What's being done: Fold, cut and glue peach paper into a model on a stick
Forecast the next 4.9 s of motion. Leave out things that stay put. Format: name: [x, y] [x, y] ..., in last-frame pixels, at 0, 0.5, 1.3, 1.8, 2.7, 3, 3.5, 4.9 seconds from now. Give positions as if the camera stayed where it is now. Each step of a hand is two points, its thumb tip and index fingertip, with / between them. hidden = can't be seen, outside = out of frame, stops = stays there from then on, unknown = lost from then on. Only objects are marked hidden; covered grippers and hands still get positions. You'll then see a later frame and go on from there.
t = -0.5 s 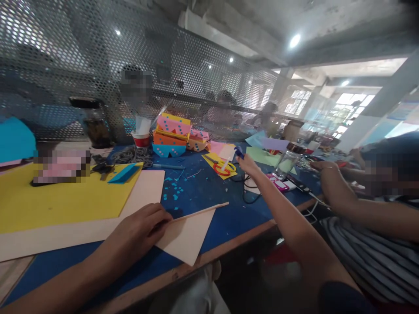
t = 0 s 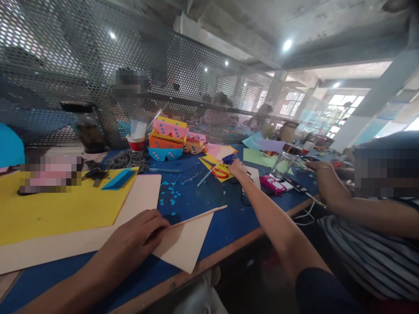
left hand: [164, 228]/[168, 231] [163, 229]/[168, 232] [165, 228]/[169, 231] [166, 227]/[169, 232] [161, 230]/[172, 232] [162, 232]/[172, 234] [157, 238]/[176, 233] [160, 233]/[178, 233]

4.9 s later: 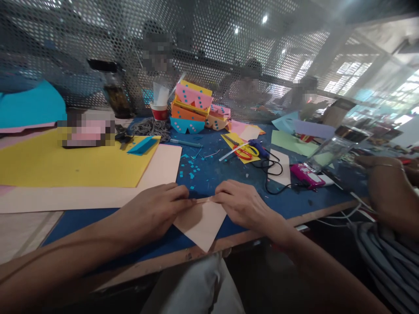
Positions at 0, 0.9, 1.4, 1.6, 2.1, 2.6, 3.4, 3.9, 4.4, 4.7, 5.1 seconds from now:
peach paper with rolled stick edge: [202, 220] [203, 220] [202, 219] [203, 218] [203, 193] [203, 204] stops
left hand: [178, 204]/[196, 207] [176, 226]/[187, 214] [182, 206]/[186, 209] [183, 201]/[187, 206] [182, 186]/[187, 190] [185, 192]/[185, 195] [184, 200]/[190, 206] [191, 216]/[190, 216] [194, 216]/[190, 221] [193, 214]/[190, 220] [193, 209]/[189, 216]
right hand: [221, 197]/[212, 203] [231, 206]/[218, 204] [212, 248]/[212, 226] [212, 248]/[212, 225] [212, 225]/[211, 210] [221, 215]/[216, 215] [215, 218]/[212, 219] [210, 214]/[213, 217] [210, 211]/[213, 214] [210, 210]/[213, 214] [209, 209]/[216, 212]

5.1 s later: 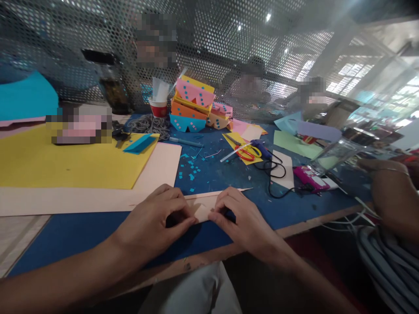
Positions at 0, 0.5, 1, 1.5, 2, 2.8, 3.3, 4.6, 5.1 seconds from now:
left hand: [193, 214]/[188, 222] [194, 212]/[190, 218] [193, 212]/[189, 215] [194, 215]/[204, 213] [193, 215]/[203, 214] [193, 216]/[203, 215] [190, 216]/[202, 215] [192, 213]/[199, 217] [191, 213]/[196, 217]

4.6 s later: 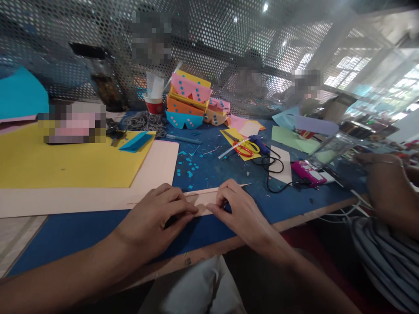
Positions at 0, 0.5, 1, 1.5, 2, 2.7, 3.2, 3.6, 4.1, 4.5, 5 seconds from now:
left hand: [191, 210]/[198, 213] [190, 210]/[195, 214] [192, 211]/[201, 213] [177, 219]/[201, 215] [172, 223]/[200, 216] [167, 224]/[192, 223] [162, 228]/[187, 225] [161, 226]/[187, 226] [194, 206]/[190, 189] [193, 198]/[189, 190] [193, 200]/[187, 198]
right hand: [210, 206]/[220, 209] [210, 205]/[220, 208] [211, 204]/[219, 208] [210, 203]/[217, 207] [211, 210]/[210, 203] [224, 210]/[215, 203] [228, 210]/[215, 202] [220, 203]/[214, 201] [212, 209]/[212, 207] stops

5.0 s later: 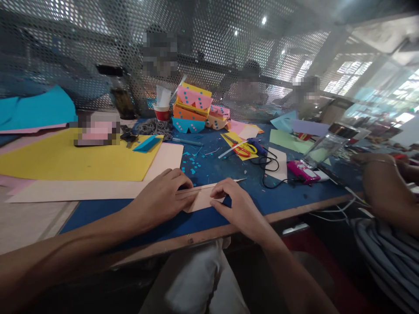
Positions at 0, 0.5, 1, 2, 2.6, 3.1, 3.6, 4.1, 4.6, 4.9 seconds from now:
blue hot glue gun: [257, 147] [257, 147] [257, 147] [257, 147] [257, 147] [257, 147] [261, 149] [265, 151] [256, 141] [256, 141]
peach paper with rolled stick edge: [202, 197] [201, 192] [201, 183] [201, 184] [199, 184] [196, 177] [183, 166] [184, 169] [183, 165] [183, 163]
left hand: [195, 192]/[190, 191] [195, 190]/[193, 188] [193, 191]/[185, 185] [198, 199]/[191, 199] [194, 199]/[185, 198] [187, 194]/[178, 192] [174, 183]/[164, 185] [173, 186]/[166, 186] [175, 184]/[168, 182] [174, 181]/[170, 179]
right hand: [214, 200]/[212, 198] [215, 196]/[217, 197] [204, 187]/[209, 186] [204, 188]/[212, 188] [204, 184]/[208, 190] [218, 173]/[218, 176] [240, 146]/[234, 143] [240, 145]/[242, 150] [206, 147]/[208, 163] [179, 167]/[190, 173]

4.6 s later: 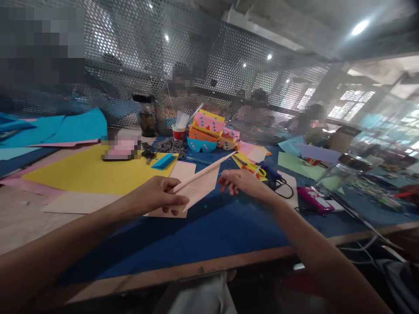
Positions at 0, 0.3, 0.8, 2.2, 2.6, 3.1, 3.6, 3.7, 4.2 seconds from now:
peach paper with rolled stick edge: [198, 186] [198, 184] [198, 175] [197, 173] [198, 174] [198, 174] [196, 175] stops
left hand: [190, 205]/[183, 202] [189, 202]/[184, 198] [179, 177]/[172, 182] [190, 184]/[188, 190] [192, 189]/[191, 190] [190, 181]/[189, 189] [192, 186]/[191, 191] stops
right hand: [220, 170]/[220, 185] [196, 188]/[203, 194] [209, 175]/[211, 183] [209, 175]/[209, 181] [209, 175]/[210, 182] [208, 175]/[209, 182] [206, 177]/[206, 182] stops

